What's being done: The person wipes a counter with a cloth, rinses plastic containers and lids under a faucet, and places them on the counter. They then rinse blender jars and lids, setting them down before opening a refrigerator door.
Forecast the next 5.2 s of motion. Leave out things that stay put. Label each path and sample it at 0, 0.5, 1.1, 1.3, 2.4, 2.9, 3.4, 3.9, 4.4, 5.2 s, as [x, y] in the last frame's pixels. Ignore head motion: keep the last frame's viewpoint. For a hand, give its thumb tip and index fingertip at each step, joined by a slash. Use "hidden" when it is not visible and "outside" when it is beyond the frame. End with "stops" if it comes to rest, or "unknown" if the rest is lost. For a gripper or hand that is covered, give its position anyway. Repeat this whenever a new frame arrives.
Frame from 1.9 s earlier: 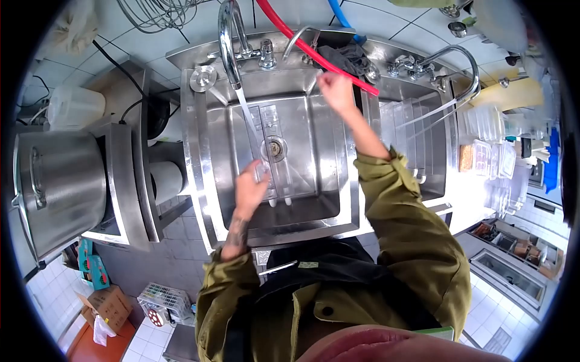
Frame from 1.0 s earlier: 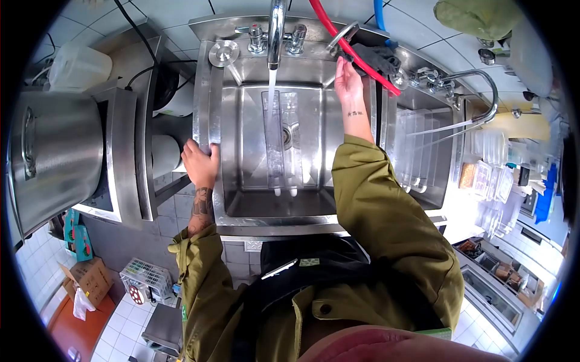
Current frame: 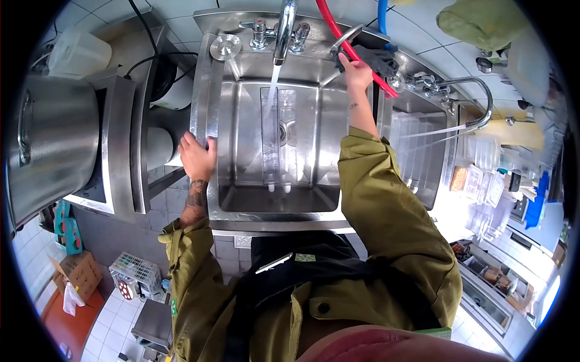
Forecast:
left hand: [209, 138]/[191, 136] [208, 138]/[192, 137] [207, 138]/[193, 139] [208, 139]/[193, 140] [389, 207]/[396, 194] [401, 207]/[402, 195] unknown
right hand: [340, 56]/[348, 68] [343, 57]/[339, 55] [336, 57]/[341, 62] [341, 62]/[348, 67] [509, 299]/[510, 298] [509, 168]/[506, 156] unknown

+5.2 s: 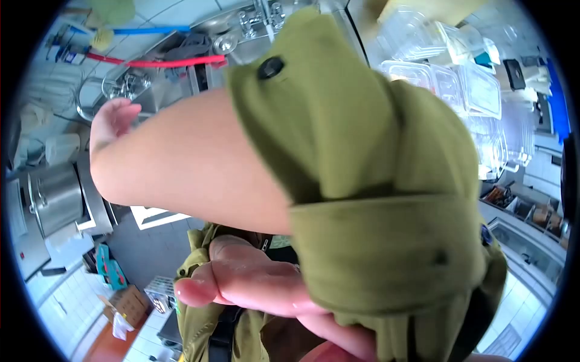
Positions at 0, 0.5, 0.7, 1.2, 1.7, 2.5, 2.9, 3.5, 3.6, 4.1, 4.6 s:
clear plastic container with white handle: [279, 93] [279, 93] [279, 93] [279, 93] [279, 93] [279, 93] [279, 93] [284, 74] [285, 68] [285, 90] [351, 101]
left hand: [225, 320]/[288, 323] [304, 137]/[329, 135] [378, 164]/[388, 161] [315, 208]/[319, 198] unknown

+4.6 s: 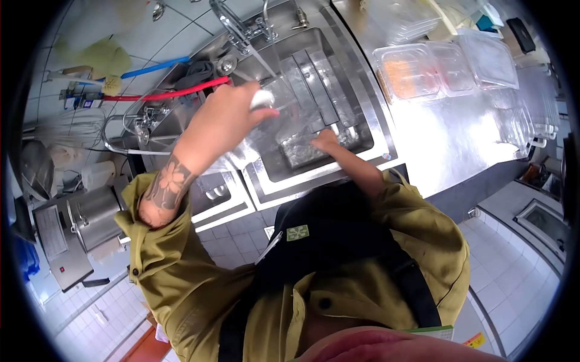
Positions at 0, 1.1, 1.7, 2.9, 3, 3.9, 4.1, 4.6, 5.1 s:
clear plastic container with white handle: [263, 127] [184, 179] [186, 182] [164, 198] [166, 197] [169, 191] [166, 190] [171, 181] [169, 179]
clear plastic container with white handle: [195, 160] [195, 160] [195, 160] [195, 160] [195, 160] [187, 167] [175, 160] [180, 178] [138, 196]
clear plastic container with white handle: [303, 95] [293, 103] stops
clear plastic container with white handle: [316, 87] [304, 90] [307, 94] stops
left hand: [275, 110]/[254, 102] [208, 208]/[202, 199] [205, 209]/[196, 203] [163, 247]/[167, 206] [167, 237]/[178, 219] [205, 192]/[210, 190] [192, 188]/[195, 184] [166, 174]/[169, 174] [128, 211]/[124, 206]
right hand: [312, 143]/[321, 140] [303, 106]/[304, 105] [313, 91]/[323, 88] [197, 228]/[196, 196] [197, 225]/[196, 196] [179, 209]/[181, 191] [179, 210]/[183, 192] [188, 201]/[190, 181] [188, 194]/[189, 176]

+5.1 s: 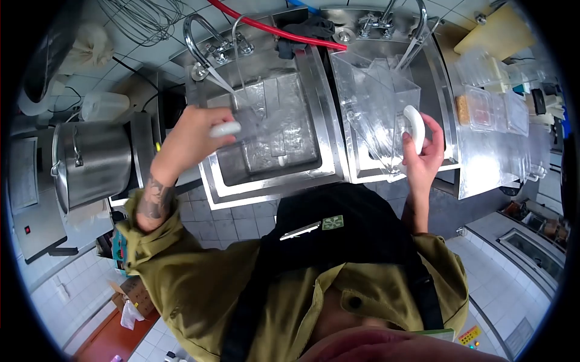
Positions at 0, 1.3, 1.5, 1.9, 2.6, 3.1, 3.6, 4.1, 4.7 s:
clear plastic container with white handle: [377, 110] [212, 182] [206, 237] [193, 258] [190, 232] [205, 211] [219, 207] [278, 168] [308, 182]
clear plastic container with white handle: [243, 122] [177, 172] [171, 210] [162, 233] [160, 212] [172, 163] [202, 180] [275, 152] [302, 164]
clear plastic container with white handle: [275, 118] [275, 118] [270, 118] [260, 118] [250, 121] stops
left hand: [231, 137]/[229, 125] [169, 213]/[177, 203] [160, 260]/[166, 261] [163, 300]/[161, 299] [161, 274]/[155, 266] [114, 276]/[109, 248] [117, 222]/[125, 236] [237, 191]/[250, 188] [260, 203]/[271, 211]
right hand: [406, 135]/[422, 117] [202, 277]/[152, 235] [223, 172]/[216, 167] [261, 130]/[267, 118] [240, 141]/[242, 114] [304, 112]/[252, 112] [312, 116]/[252, 140] [305, 83]/[316, 100] [341, 87]/[350, 100]

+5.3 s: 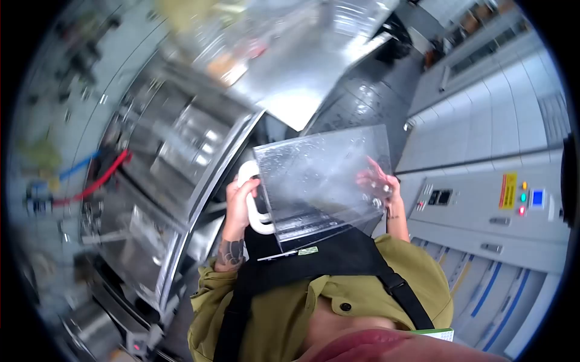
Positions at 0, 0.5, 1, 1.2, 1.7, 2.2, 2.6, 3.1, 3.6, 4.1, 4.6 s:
clear plastic container with white handle: [322, 188] [418, 114] [442, 52] [445, 45] outside outside outside outside hidden hidden hidden
clear plastic container with white handle: [317, 172] [414, 106] [439, 44] [440, 36] outside outside outside outside hidden hidden hidden
left hand: [255, 181]/[253, 193] [396, 89]/[395, 92] [444, 33]/[442, 32] [446, 32]/[444, 32] [435, 4]/[433, 3] outside [401, 0]/outside [407, 84]/[404, 87] [397, 143]/[399, 141] [345, 214]/[346, 211] [189, 165]/[190, 166]
right hand: [388, 179]/[368, 161] [433, 150]/[418, 137] [445, 95]/[435, 82] [445, 81]/[431, 71] [429, 5]/[422, 4] outside outside [397, 50]/[390, 49] [405, 114]/[394, 114] [280, 189]/[275, 191] [189, 132]/[191, 127]

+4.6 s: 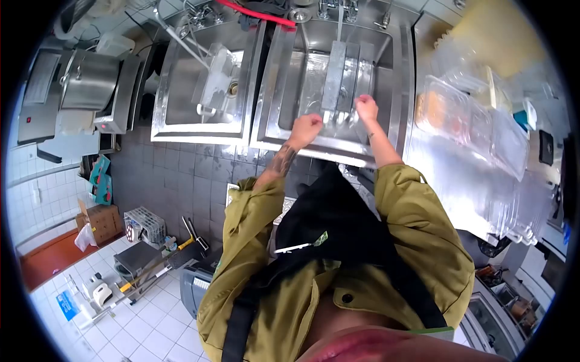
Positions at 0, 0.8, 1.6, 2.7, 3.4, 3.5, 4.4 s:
clear plastic container with white handle: [333, 77] [328, 62] [287, 56] [272, 56] [281, 96] [261, 108] [235, 100]
clear plastic container with white handle: [349, 80] [344, 75] [332, 82] [329, 68] stops
left hand: [321, 123]/[320, 123] [325, 94]/[322, 105] [289, 21]/[287, 28] [263, 1]/[259, 1] [226, 114]/[234, 124] [221, 139]/[230, 139] [196, 110]/[198, 118]
right hand: [354, 99]/[360, 97] [345, 94]/[351, 86] [335, 99]/[340, 92] [303, 89]/[292, 101] [303, 136]/[307, 140] [282, 140]/[281, 147] [272, 113]/[262, 88]

